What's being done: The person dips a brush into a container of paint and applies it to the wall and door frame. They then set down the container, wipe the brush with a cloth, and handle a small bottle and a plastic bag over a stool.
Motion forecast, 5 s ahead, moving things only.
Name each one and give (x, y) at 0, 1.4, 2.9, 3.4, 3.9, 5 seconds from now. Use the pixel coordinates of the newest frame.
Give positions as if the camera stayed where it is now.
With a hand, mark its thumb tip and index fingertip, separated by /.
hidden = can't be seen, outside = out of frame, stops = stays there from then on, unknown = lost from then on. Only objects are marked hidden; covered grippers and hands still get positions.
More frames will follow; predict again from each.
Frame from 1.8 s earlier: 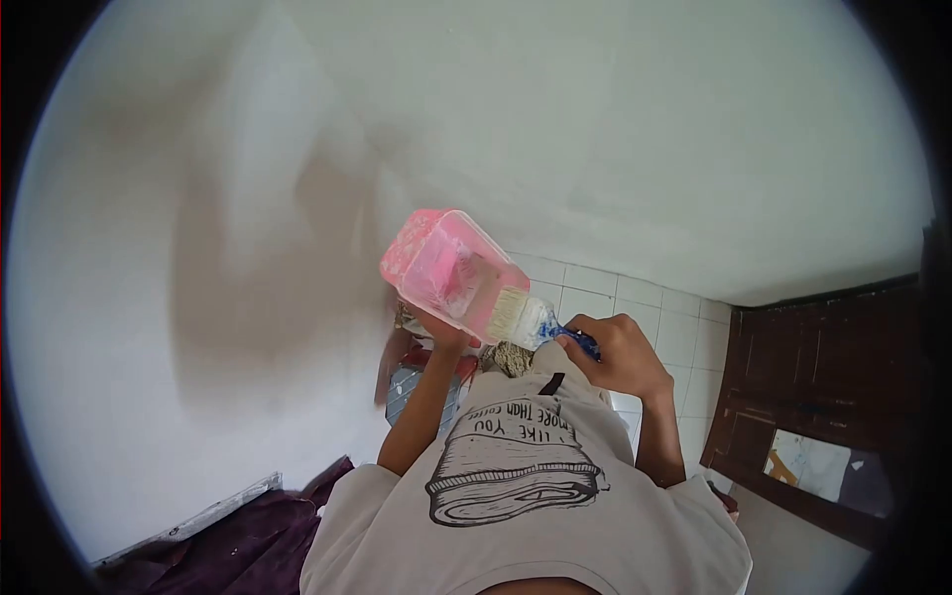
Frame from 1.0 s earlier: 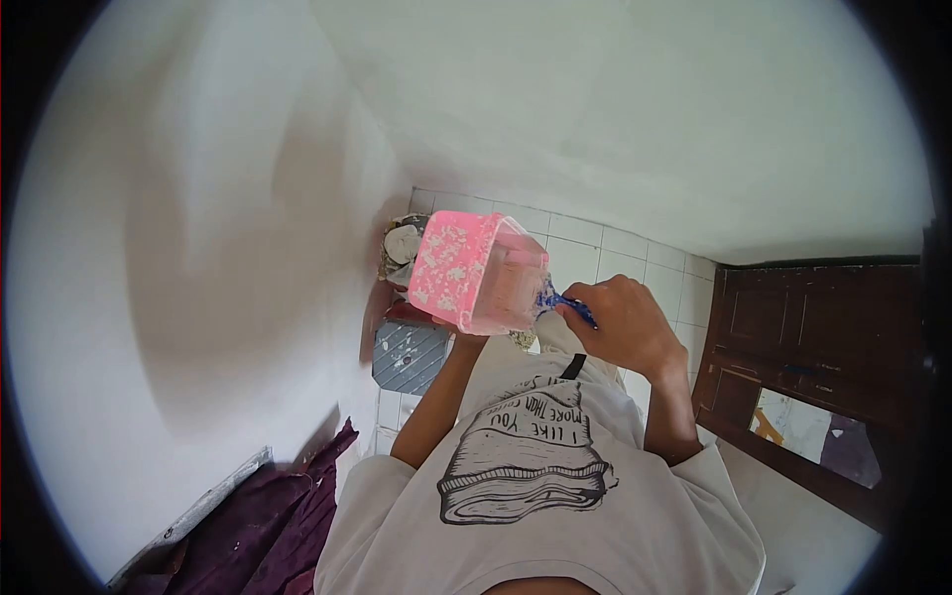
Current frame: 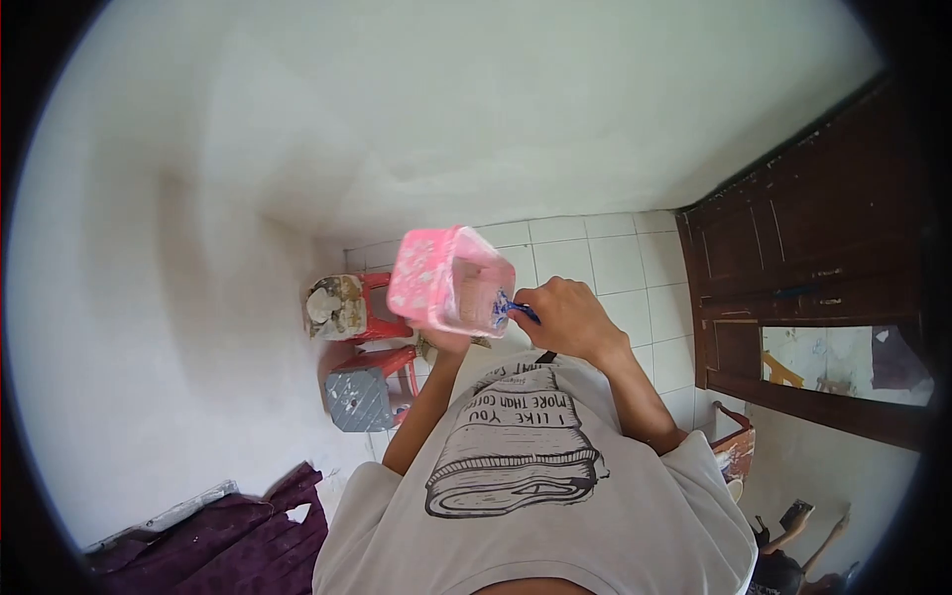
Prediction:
pink plastic paint container: hidden (691, 175) hidden hidden hidden (778, 197)
blue-handled paintbrush: (503, 306) (741, 198) (827, 220) (821, 214) (817, 215) (822, 221)
right hand: (517, 312)/(525, 308) (752, 204)/(748, 209) (833, 225)/(829, 224) (828, 222)/(824, 221) (824, 223)/(821, 223) (830, 230)/(825, 227)

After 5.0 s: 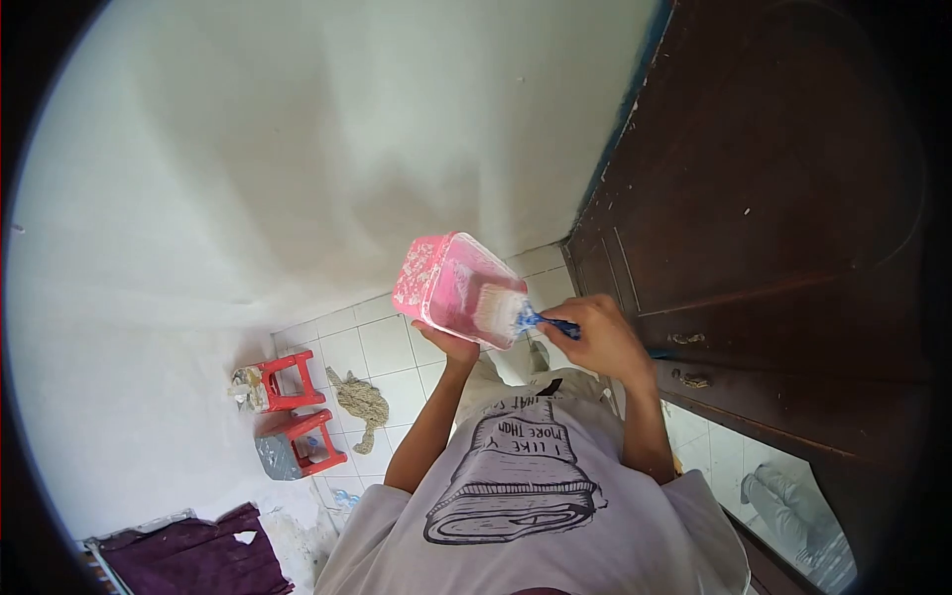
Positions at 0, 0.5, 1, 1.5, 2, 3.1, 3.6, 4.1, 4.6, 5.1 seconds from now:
pink plastic paint container: (457, 289) (459, 287) (445, 292) (468, 287) (458, 284) (461, 282) (471, 299) (474, 299) (446, 331) (463, 374)
blue-handled paintbrush: (525, 317) (513, 323) (511, 314) (506, 320) (511, 312) (500, 300) (514, 309) (513, 328) (553, 297) (563, 234)
left hand: (409, 322)/(426, 278) (421, 327)/(435, 279) (395, 334)/(415, 283) (421, 326)/(431, 277) (413, 318)/(426, 274) (408, 312)/(426, 272) (418, 320)/(444, 283) (416, 327)/(440, 283) (409, 347)/(424, 320) (432, 379)/(443, 366)
right hand: (548, 329)/(548, 319) (535, 329)/(536, 319) (530, 325)/(526, 315) (529, 327)/(529, 317) (535, 317)/(532, 310) (524, 310)/(518, 299) (535, 319)/(529, 309) (536, 331)/(536, 318) (559, 311)/(558, 320) (565, 237)/(565, 247)

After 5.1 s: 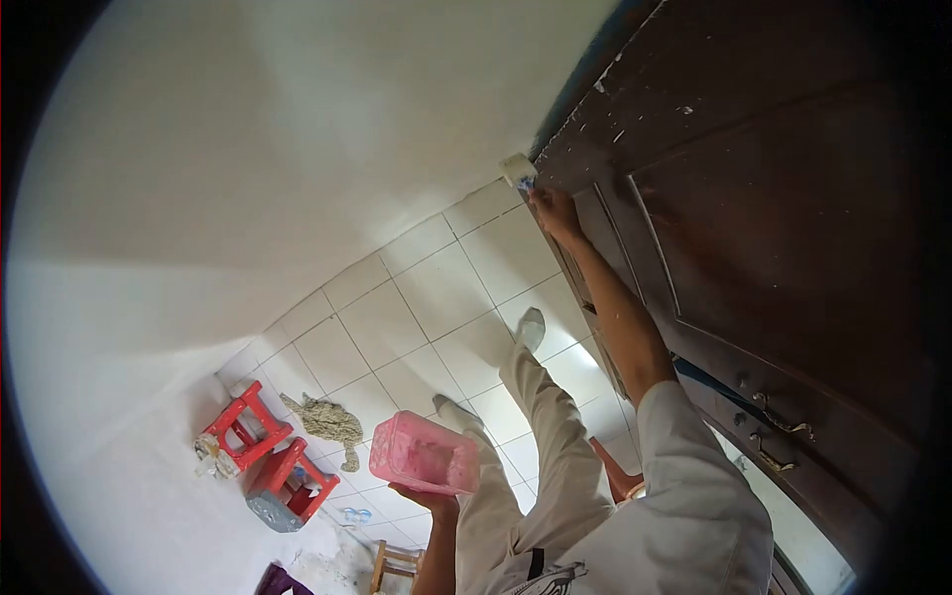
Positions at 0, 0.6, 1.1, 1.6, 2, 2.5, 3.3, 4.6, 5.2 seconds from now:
pink plastic paint container: (424, 455) (417, 453) (422, 455) (414, 460) (420, 454) (420, 444) (420, 432) (397, 450) (398, 453)
blue-handled paintbrush: (527, 181) (533, 118) (535, 105) (523, 166) (610, 67) (552, 128) (581, 93) (511, 175) (497, 166)
left hand: (385, 486)/(394, 446) (379, 489)/(387, 444) (382, 489)/(389, 446) (376, 496)/(383, 451) (381, 488)/(391, 441) (378, 482)/(385, 436) (380, 464)/(385, 422) (360, 484)/(365, 441) (361, 483)/(363, 442)
right hand: (531, 188)/(533, 201) (543, 132)/(545, 143) (542, 122)/(546, 146) (530, 161)/(535, 167) (593, 101)/(592, 112) (560, 141)/(563, 146) (589, 110)/(591, 125) (513, 169)/(524, 183) (497, 171)/(507, 176)

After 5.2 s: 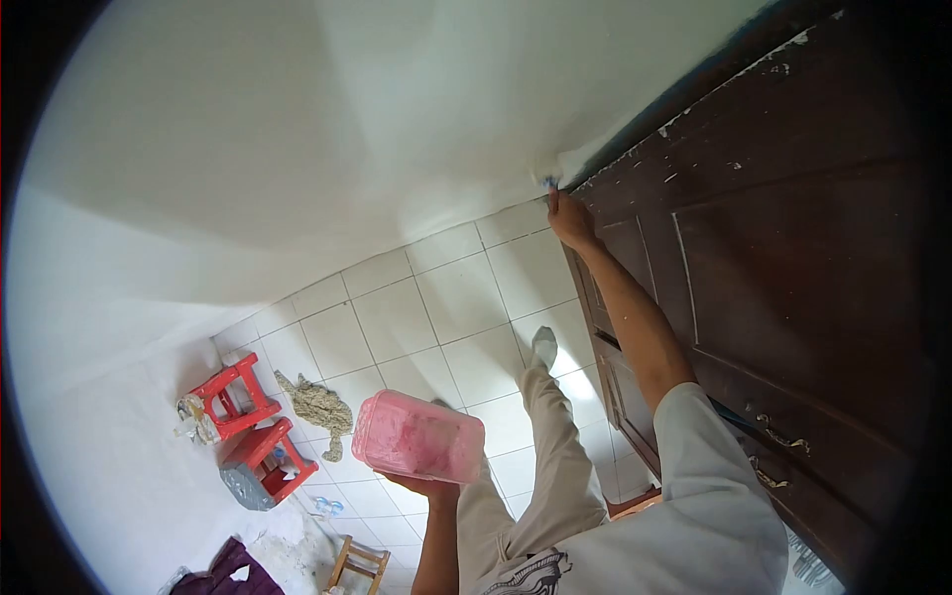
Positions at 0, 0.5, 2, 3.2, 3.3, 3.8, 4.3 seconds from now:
pink plastic paint container: (418, 437) (423, 436) (418, 443) (408, 445) (411, 444) (404, 446) (404, 451)
blue-handled paintbrush: (550, 181) (593, 124) (550, 146) (598, 144) (589, 130) (572, 148) (538, 184)
left hand: (374, 464)/(384, 421) (382, 463)/(391, 424) (378, 465)/(388, 431) (366, 462)/(378, 428) (368, 461)/(380, 428) (364, 465)/(372, 432) (362, 473)/(370, 439)
right hand: (551, 186)/(557, 193) (582, 150)/(577, 161) (546, 167)/(550, 171) (586, 175)/(594, 146) (575, 154)/(585, 125) (574, 169)/(573, 147) (543, 193)/(542, 178)

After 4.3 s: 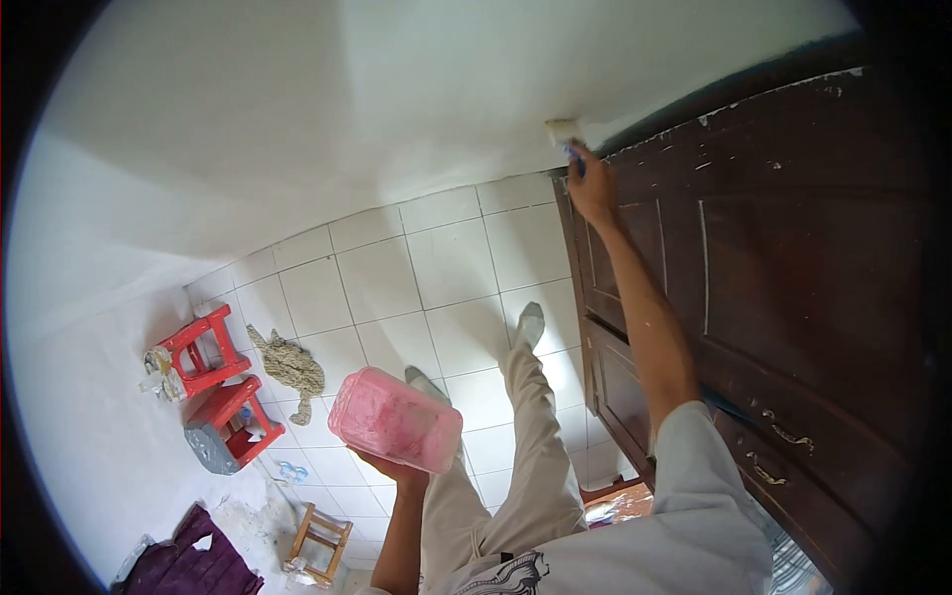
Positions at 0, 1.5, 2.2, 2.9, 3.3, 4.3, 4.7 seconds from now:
pink plastic paint container: (394, 421) (404, 436) (196, 560) hidden hidden (168, 516) (198, 464)
blue-handled paintbrush: (570, 149) (651, 82) hidden hidden outside outside outside
left hand: (347, 444)/(356, 405) (340, 493)/(363, 411) outside/(154, 509) unknown
right hand: (574, 158)/(574, 143) (651, 105)/(647, 83) unknown

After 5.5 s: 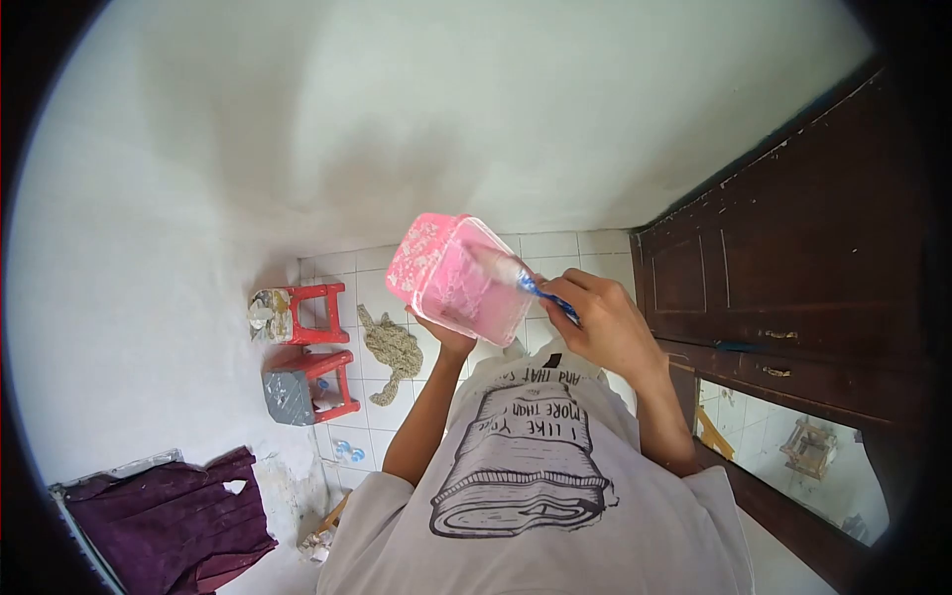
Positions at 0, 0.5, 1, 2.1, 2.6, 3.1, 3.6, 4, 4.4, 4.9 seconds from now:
pink plastic paint container: (458, 278) (494, 256) (525, 243) (579, 237) (601, 301) (596, 309) (584, 313) (599, 302) (592, 304) (589, 305)
blue-handled paintbrush: (527, 281) (533, 269) (558, 276) (696, 223) (685, 211) (746, 175) (712, 189) (694, 194) (741, 177) (677, 211)
left hand: (434, 312)/(427, 274) (440, 281)/(467, 240) (505, 262)/(497, 227) (550, 242)/(565, 225) (582, 294)/(583, 289) (573, 309)/(579, 301) (565, 314)/(569, 306) (578, 300)/(583, 293) (571, 302)/(574, 293) (571, 302)/(570, 295)
right hand: (548, 313)/(541, 296) (562, 300)/(556, 284) (594, 288)/(588, 278) (703, 238)/(698, 237) (686, 213)/(684, 220) (737, 181)/(737, 182) (710, 197)/(709, 197) (695, 201)/(695, 196) (736, 187)/(739, 183) (679, 213)/(678, 214)

